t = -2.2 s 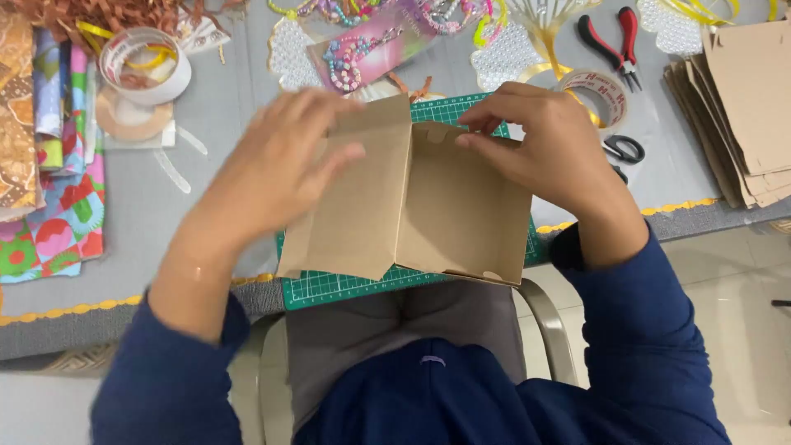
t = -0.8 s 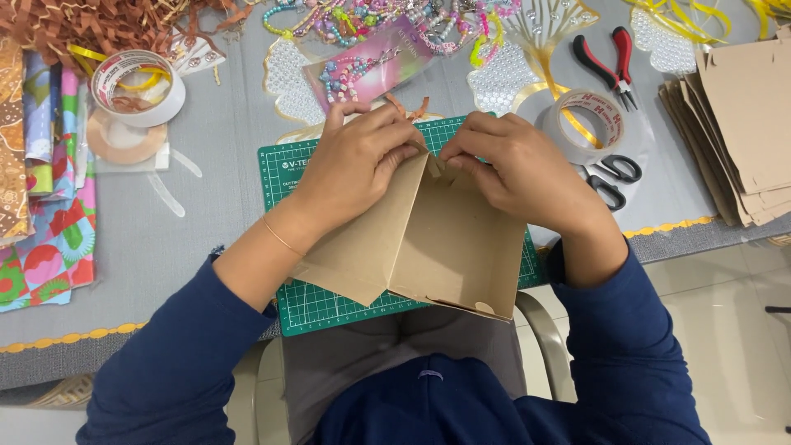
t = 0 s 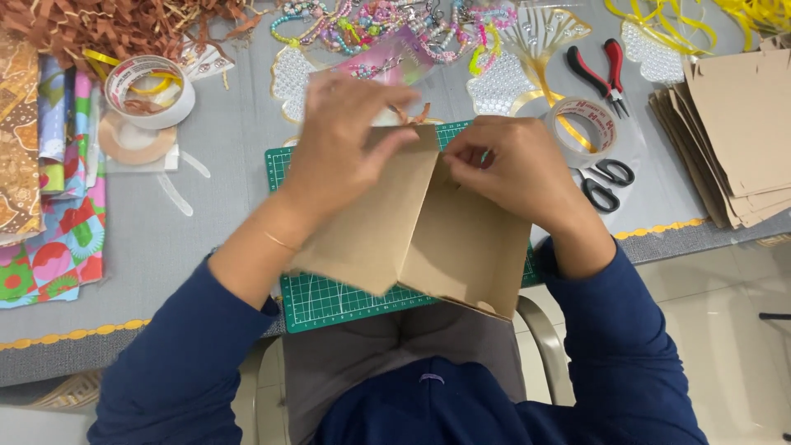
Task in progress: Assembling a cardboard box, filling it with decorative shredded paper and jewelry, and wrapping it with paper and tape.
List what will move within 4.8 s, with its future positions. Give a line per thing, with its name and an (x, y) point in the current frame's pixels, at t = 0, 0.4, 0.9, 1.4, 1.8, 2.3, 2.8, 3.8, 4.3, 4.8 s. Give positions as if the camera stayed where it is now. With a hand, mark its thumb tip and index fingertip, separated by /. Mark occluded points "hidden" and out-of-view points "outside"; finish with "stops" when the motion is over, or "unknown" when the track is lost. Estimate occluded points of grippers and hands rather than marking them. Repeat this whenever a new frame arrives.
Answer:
brown cardboard box with hinged lid: (420, 216) (401, 168) (400, 166) (403, 171) (417, 224) (409, 216) (410, 213) (421, 210) (419, 210) (421, 222)
left hand: (421, 136)/(417, 98) (281, 73)/(280, 67) (293, 93)/(314, 142) (237, 136)/(230, 90) (259, 312)/(283, 247) (325, 327)/(327, 331) (346, 325)/(356, 336) (345, 307)/(372, 318) (346, 316)/(372, 326) (357, 312)/(349, 277)
right hand: (449, 160)/(447, 157) (466, 164)/(471, 161) (485, 109)/(489, 144) (468, 261)/(422, 264) (553, 244)/(548, 251) (367, 318)/(359, 323) (375, 319)/(373, 328) (392, 332)/(390, 333) (381, 328)/(384, 330) (416, 352)/(398, 349)

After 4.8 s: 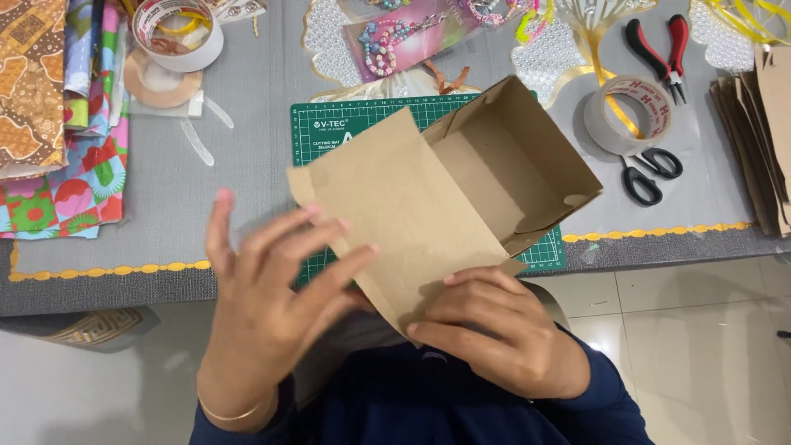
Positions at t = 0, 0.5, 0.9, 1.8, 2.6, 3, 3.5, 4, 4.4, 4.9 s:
brown cardboard box with hinged lid: (451, 198) (474, 208) (504, 191) (507, 183) (508, 182) (499, 177) (465, 138) (377, 113) (380, 128) (380, 131)
left hand: (374, 285)/(370, 248) (405, 334)/(419, 344) (550, 327)/(535, 313) (522, 309)/(521, 325) (517, 304)/(532, 308) (523, 300)/(544, 307) (387, 90)/(384, 58) (297, 19)/(333, 25) (277, 3)/(295, 9) (284, 20)/(302, 19)
right hand: (434, 333)/(414, 327) (630, 290)/(593, 299) (560, 352)/(565, 309) (538, 319)/(547, 300) (518, 309)/(537, 308) (553, 291)/(554, 311) (651, 112)/(622, 131) outside (516, 23)/(500, 5) (478, 55)/(468, 31)

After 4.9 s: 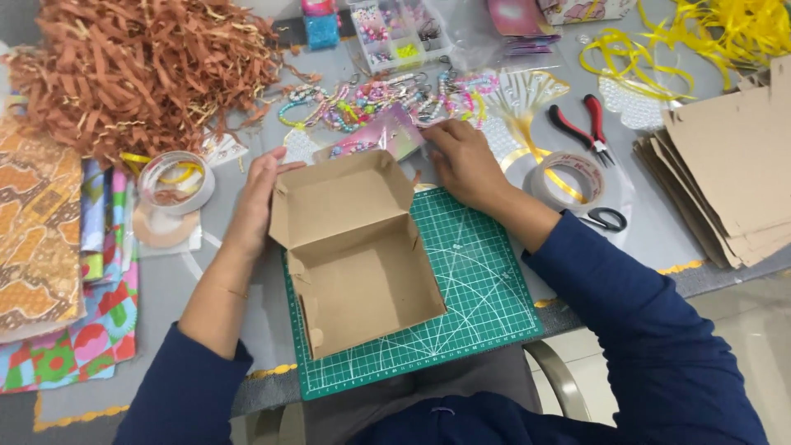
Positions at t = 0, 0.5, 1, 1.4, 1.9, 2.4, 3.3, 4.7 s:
large pile of brown shredded paper: (148, 77) (148, 77) (160, 81) (122, 66) (114, 47) (111, 65) (144, 63) (171, 121)
handful of brown shredded paper: hidden hidden hidden hidden (48, 48) (291, 146) (339, 218) (289, 254)
left hand: (268, 158)/(283, 149) (175, 124)/(156, 109) (85, 131)/(62, 107) outside (52, 89)/(70, 30) (341, 203)/(288, 57) (164, 165)/(203, 147) (143, 169)/(166, 157)
right hand: (434, 154)/(423, 137) (433, 158)/(426, 138) (433, 157)/(429, 139) (432, 157)/(428, 138) (439, 131)/(428, 102) (312, 151)/(291, 135) (413, 234)/(387, 239) (357, 269)/(363, 297)

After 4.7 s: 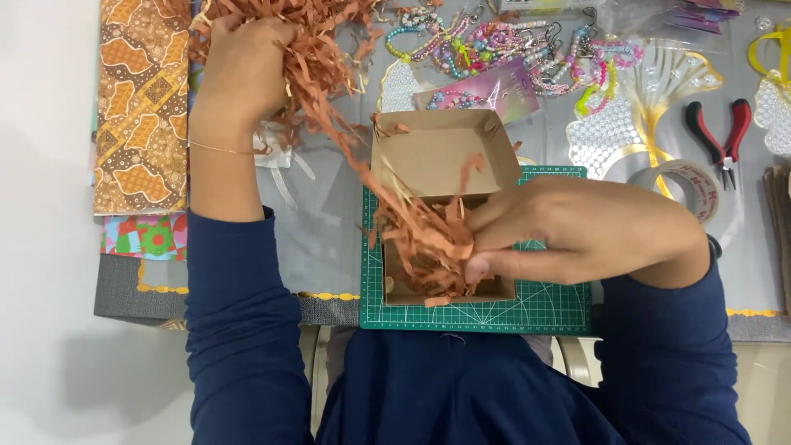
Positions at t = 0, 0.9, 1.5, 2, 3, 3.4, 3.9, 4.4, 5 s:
large pile of brown shredded paper: (297, 43) (295, 41) (306, 61) (298, 47) (276, 56) (272, 59) (269, 37) (277, 25) (271, 55)
left hand: (248, 78)/(274, 71) (262, 82)/(284, 68) (329, 76)/(369, 45) (283, 74)/(339, 41) (262, 59)/outside (340, 123)/(346, 65) (274, 35)/(290, 28) (256, 52)/(270, 11) (331, 170)/(369, 127)
right hand: (483, 270)/(470, 286) (455, 265)/(464, 265) (381, 189)/(345, 167) (462, 203)/(410, 214) (455, 262)/(477, 265) (468, 253)/(444, 271) (475, 191)/(454, 185) (396, 190)/(380, 183) (468, 267)/(468, 285)

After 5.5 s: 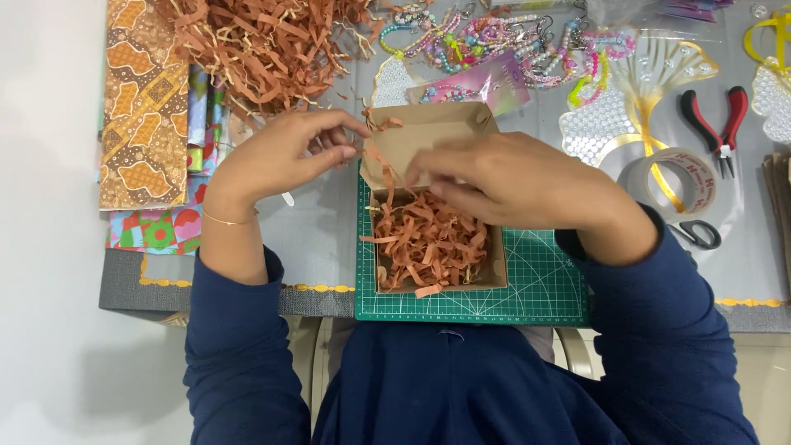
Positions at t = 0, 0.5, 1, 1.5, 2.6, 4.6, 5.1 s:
handful of brown shredded paper: (430, 241) (430, 241) (436, 243) (436, 238) (423, 241) (449, 238) (449, 238)
pink packet with beaded jewelry: (473, 85) (473, 85) (473, 85) (473, 85) (473, 85) (473, 85) (499, 49)
left hand: (348, 151)/(368, 135) (359, 141)/(365, 141) (273, 82)/(274, 103) (310, 102)/(312, 121) (331, 127)/(387, 83) (444, 310)/(418, 277) (429, 230)/(404, 201)
right hand: (439, 186)/(410, 183) (406, 183)/(376, 193) (466, 206)/(431, 220) (444, 171)/(412, 153) (442, 247)/(402, 242) (528, 71)/(556, 81) (535, 39)/(545, 48)

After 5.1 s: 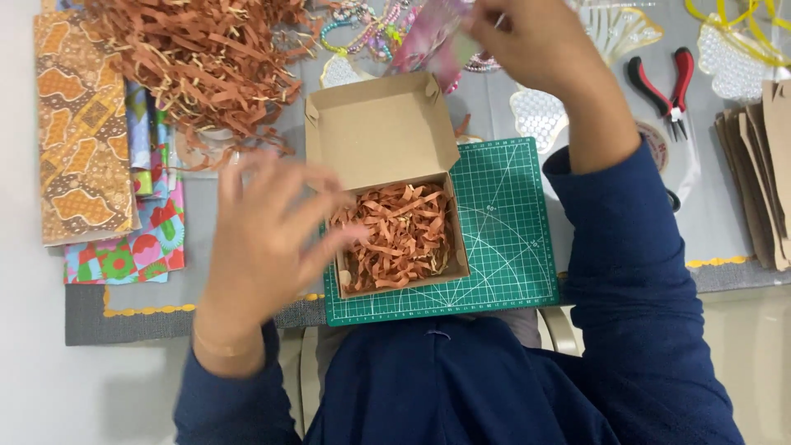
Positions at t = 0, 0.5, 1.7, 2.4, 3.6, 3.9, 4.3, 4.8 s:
brown cardboard box with hinged lid: (388, 183) (388, 183) (388, 183) (388, 183) (399, 189) stops
pink packet with beaded jewelry: (433, 37) (468, 136) (396, 218) (395, 228) (396, 232) (405, 221) (403, 221) (407, 230)
left hand: (374, 232)/(347, 204) (399, 108)/(378, 26) (350, 235)/(326, 228) (336, 232)/(329, 238) (353, 240)/(345, 243) (339, 231)/(343, 218) (340, 222)/(345, 209) (323, 180)/(307, 172)
right hand: (472, 23)/(483, 32) (469, 51)/(504, 82) (433, 194)/(434, 185) (432, 215)/(453, 212) (401, 242)/(403, 229) (368, 262)/(363, 244) (370, 261)/(362, 245) (467, 115)/(479, 118)

